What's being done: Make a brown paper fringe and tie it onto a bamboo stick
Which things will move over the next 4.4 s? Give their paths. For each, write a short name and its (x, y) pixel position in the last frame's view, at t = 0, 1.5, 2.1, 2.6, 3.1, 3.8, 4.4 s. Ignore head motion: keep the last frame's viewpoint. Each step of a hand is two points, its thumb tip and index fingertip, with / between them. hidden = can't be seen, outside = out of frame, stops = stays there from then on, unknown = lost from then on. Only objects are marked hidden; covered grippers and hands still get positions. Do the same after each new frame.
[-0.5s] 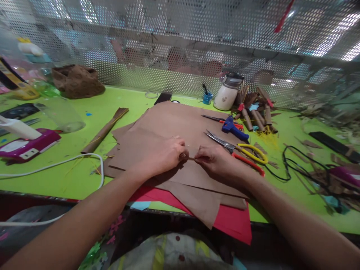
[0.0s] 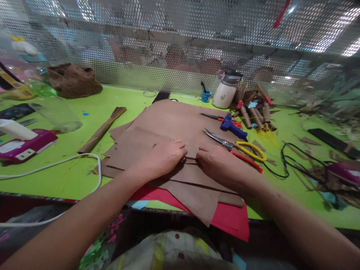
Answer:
left hand: (184, 156)/(181, 159) (185, 158)/(183, 161) (185, 159)/(184, 162) (184, 152)/(176, 161) (191, 157)/(187, 166) (189, 163)/(186, 168) (187, 161)/(182, 170)
right hand: (200, 161)/(201, 164) (202, 161)/(203, 163) (202, 163)/(202, 166) (203, 163)/(203, 166) (203, 162)/(198, 163) (200, 162)/(203, 166) (207, 158)/(209, 160)

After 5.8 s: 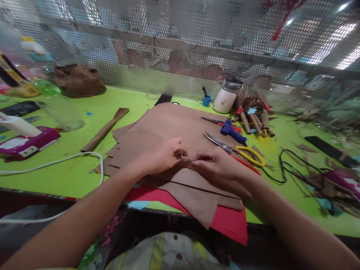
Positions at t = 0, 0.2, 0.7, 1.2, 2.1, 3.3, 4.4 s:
pleated brown paper strip: (190, 160) (190, 161) (191, 163) (192, 164) (191, 165) (195, 161) (201, 154)
left hand: (190, 158)/(184, 162) (184, 159)/(179, 162) (189, 163)/(188, 166) (184, 161)/(181, 166) (181, 165)/(178, 169) (196, 164)/(191, 170) (196, 159)/(186, 168)
right hand: (196, 164)/(194, 169) (198, 165)/(197, 169) (195, 165)/(193, 169) (203, 167)/(203, 172) (203, 171)/(204, 172) (198, 161)/(202, 163) (206, 162)/(197, 147)

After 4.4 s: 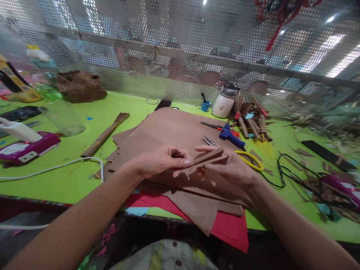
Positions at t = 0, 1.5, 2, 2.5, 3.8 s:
pleated brown paper strip: (201, 160) (190, 170) (191, 170) (191, 168) (195, 167)
left hand: (197, 165)/(187, 174) (185, 169)/(182, 173) (187, 169)/(187, 174) unknown
right hand: (206, 167)/(197, 152) (196, 171)/(195, 176) (195, 171)/(191, 175) (201, 173)/(198, 177) (211, 168)/(211, 173)

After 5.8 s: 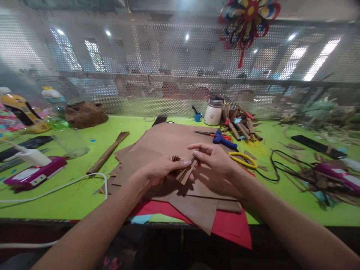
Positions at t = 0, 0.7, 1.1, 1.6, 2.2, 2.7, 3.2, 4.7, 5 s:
pleated brown paper strip: (188, 170) (189, 164) (190, 168) (191, 165) (192, 158) (191, 151) (194, 151) (192, 149) (193, 148)
pleated brown paper piece: (176, 159) (175, 159) (177, 160) (179, 159) (174, 158) (170, 154) (171, 155) hidden hidden
left hand: (192, 162)/(194, 171) (193, 167)/(188, 172) (196, 169)/(191, 174) (197, 167)/(192, 171) (194, 164)/(186, 170) (189, 157)/(185, 168) (188, 157)/(185, 166) (186, 152)/(186, 160) (186, 153)/(186, 161)
right hand: (193, 153)/(188, 150) (197, 153)/(191, 149) (197, 154)/(191, 149) (193, 157)/(191, 152) (200, 151)/(195, 144) (205, 146)/(201, 136) (205, 148)/(198, 143) (204, 151)/(199, 135) (202, 149)/(198, 139)

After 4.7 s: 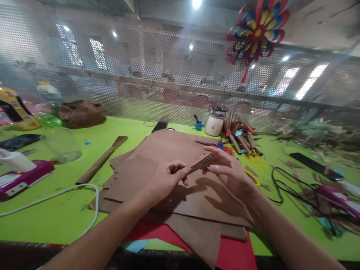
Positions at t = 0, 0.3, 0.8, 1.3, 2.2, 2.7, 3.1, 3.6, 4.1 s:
pleated brown paper strip: (199, 164) (199, 164) (199, 164) (199, 165) (192, 167) (194, 178) (194, 176) (192, 164) (189, 158)
left hand: (193, 169)/(191, 176) (192, 169)/(190, 177) (193, 168)/(189, 177) (193, 169)/(190, 180) (185, 160)/(187, 169) (196, 181)/(194, 188) (191, 181)/(188, 190) (186, 167)/(185, 170) (191, 163)/(195, 166)
right hand: (212, 168)/(207, 150) (209, 166)/(204, 153) (209, 167)/(204, 152) (208, 165)/(203, 154) (207, 169)/(207, 169) (199, 176)/(201, 179) (203, 170)/(207, 176) (209, 161)/(207, 162) (206, 172)/(200, 168)

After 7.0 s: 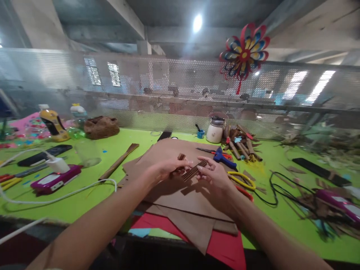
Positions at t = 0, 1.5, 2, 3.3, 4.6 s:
right hand: (198, 167)/(198, 158) (196, 169)/(197, 161) (196, 169)/(197, 162) (194, 169)/(194, 170) (193, 171)/(193, 173)

